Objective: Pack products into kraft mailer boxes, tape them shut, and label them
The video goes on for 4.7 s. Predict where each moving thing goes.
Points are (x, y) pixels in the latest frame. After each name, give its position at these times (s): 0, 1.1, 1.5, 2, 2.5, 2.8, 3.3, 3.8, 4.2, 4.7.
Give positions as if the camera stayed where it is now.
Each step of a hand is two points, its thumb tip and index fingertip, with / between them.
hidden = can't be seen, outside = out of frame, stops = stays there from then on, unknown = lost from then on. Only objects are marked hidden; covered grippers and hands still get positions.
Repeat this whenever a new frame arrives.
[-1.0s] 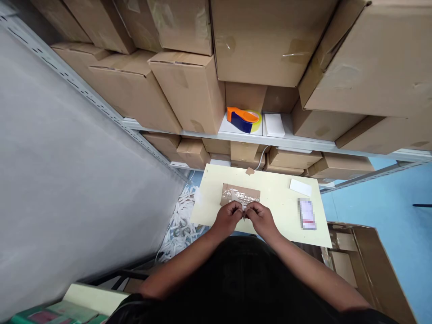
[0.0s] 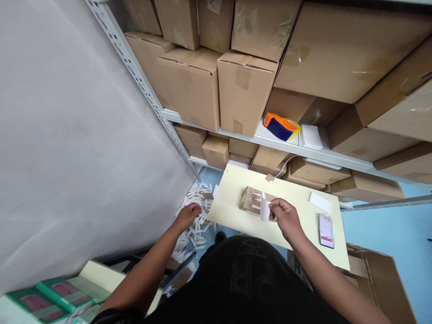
taped kraft mailer box: (256, 202) (256, 202) (256, 202) (256, 202) (256, 202) (256, 202) (259, 202) (260, 201) (292, 205) (352, 234)
white shipping label: (265, 209) (267, 202) (257, 200) (260, 201) (258, 201) (257, 202) (256, 202) (257, 202) (286, 202) (341, 227)
right hand: (270, 203)/(270, 210) (274, 202)/(273, 206) (273, 207)/(272, 206) (279, 213)/(277, 212) (275, 210)/(272, 209) (274, 210)/(270, 206) (276, 211)/(275, 205) (285, 213)/(280, 214) (341, 238)/(325, 229) outside/(410, 282)

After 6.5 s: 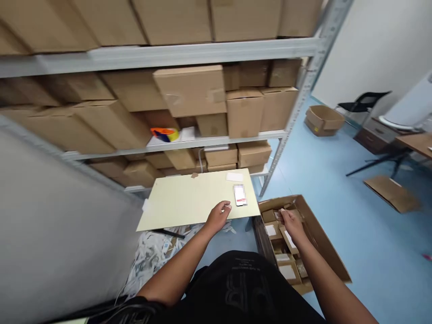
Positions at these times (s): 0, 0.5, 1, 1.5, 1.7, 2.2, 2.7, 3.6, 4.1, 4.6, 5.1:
green and pink product box: hidden hidden outside outside outside outside outside outside (86, 258) (171, 195) (168, 194)
left hand: (230, 206)/(232, 204) (160, 230)/(165, 225) (107, 254)/(114, 248) outside outside outside outside outside (23, 301)/(49, 280) (146, 209)/(151, 204) (164, 195)/(165, 190)
right hand: (282, 209)/(278, 214) (221, 208)/(224, 210) (173, 206)/(179, 207) (91, 262)/(105, 261) (59, 308)/(78, 302) outside outside outside (106, 234)/(107, 238) (171, 184)/(178, 181) (168, 201)/(175, 186)

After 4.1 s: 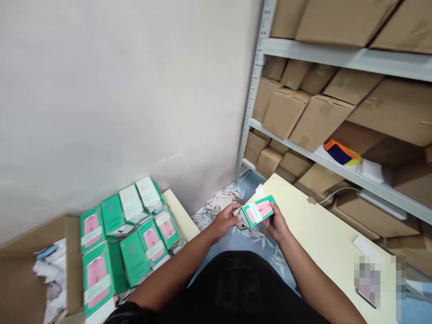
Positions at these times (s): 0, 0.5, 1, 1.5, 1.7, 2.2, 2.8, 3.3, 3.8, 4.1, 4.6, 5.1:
green and pink product box: (259, 212) (313, 210) (301, 201) (299, 198) (302, 201) (301, 202) (300, 202) (300, 204) (298, 200) stops
left hand: (243, 217)/(244, 209) (300, 209)/(292, 201) (303, 203)/(301, 196) (300, 198)/(302, 194) (300, 202)/(306, 198) (296, 200)/(309, 201) (295, 199)/(308, 201) (297, 201)/(307, 200) (301, 186)/(299, 189) (298, 199)/(299, 192) (291, 192)/(297, 189) (298, 199)/(297, 196)
right hand: (269, 202)/(264, 204) (325, 203)/(324, 201) (296, 207)/(307, 198) (298, 207)/(302, 205) (301, 209)/(304, 209) (295, 208)/(301, 198) (293, 206)/(299, 198) (293, 207)/(300, 199) (293, 208)/(300, 200) (295, 205)/(299, 200) (295, 202)/(301, 197) (301, 209)/(305, 199)

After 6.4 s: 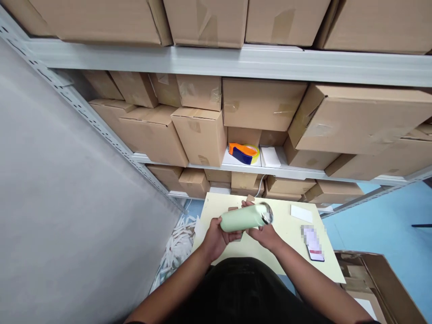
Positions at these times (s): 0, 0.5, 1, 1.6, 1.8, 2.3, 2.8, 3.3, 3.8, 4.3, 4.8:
mint green bottle: (246, 218) (261, 214) (267, 219) (246, 226) (241, 229) (243, 236) (251, 237) (256, 231) (254, 232) (251, 227) (246, 223)
left hand: (223, 216)/(237, 216) (251, 221)/(258, 217) (255, 226)/(267, 224) (234, 242)/(242, 230) (226, 237)/(242, 240) (228, 245)/(238, 233) (240, 257)/(245, 234) (246, 251)/(252, 236) (238, 241)/(254, 241) (237, 246)/(246, 228) (231, 240)/(242, 230)
right hand: (244, 228)/(247, 203) (261, 219)/(264, 204) (274, 220)/(270, 201) (253, 225)/(249, 211) (245, 227)/(247, 214) (248, 230)/(247, 214) (259, 231)/(255, 215) (260, 227)/(262, 212) (264, 223)/(263, 212) (257, 221)/(254, 207) (257, 217)/(251, 204)

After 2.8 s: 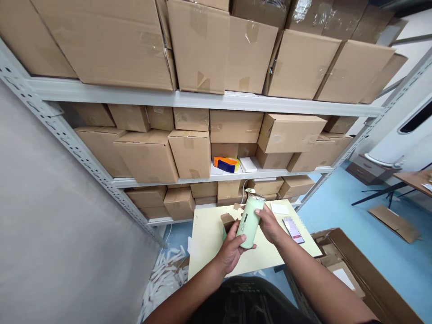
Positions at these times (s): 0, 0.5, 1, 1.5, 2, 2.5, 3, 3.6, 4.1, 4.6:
mint green bottle: (250, 221) (254, 216) (251, 217) (248, 213) (243, 211) (244, 213) (246, 216) (245, 220) (243, 220) (256, 219)
left hand: (246, 234)/(245, 221) (249, 230)/(250, 221) (241, 224)/(252, 224) (241, 228)/(244, 217) (236, 226)/(242, 219) (240, 230)/(240, 218) (242, 231)/(241, 219) (235, 230)/(244, 225) (242, 238)/(239, 221) (234, 229)/(244, 233)
right hand: (255, 208)/(249, 201) (255, 206)/(253, 199) (257, 203)/(254, 198) (252, 203)/(247, 197) (251, 200)/(245, 195) (250, 201)/(244, 197) (251, 203)/(244, 197) (252, 203)/(245, 197) (260, 214)/(247, 199) (267, 198)/(266, 199)

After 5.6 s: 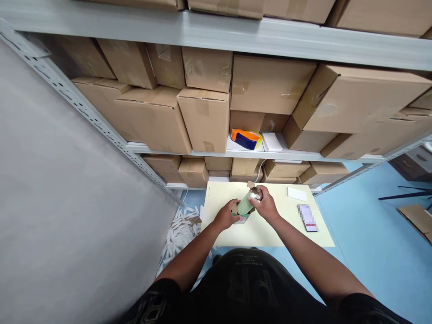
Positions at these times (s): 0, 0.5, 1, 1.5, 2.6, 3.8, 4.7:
green and pink product box: (239, 214) (241, 211) (242, 210) (242, 210) (243, 213) (231, 198) (221, 187)
mint green bottle: (248, 202) (243, 209) (242, 211) hidden hidden hidden hidden
left hand: (241, 219)/(239, 201) (240, 220)/(239, 202) (240, 220)/(239, 203) (234, 208)/(235, 203) (238, 217)/(242, 212) (231, 208)/(231, 197) (221, 205)/(217, 199)
right hand: (249, 198)/(256, 187) (241, 213)/(244, 204) (254, 220)/(254, 208) (250, 226)/(244, 212) (250, 223)/(249, 214) (234, 212)/(233, 199) (231, 207)/(232, 199)

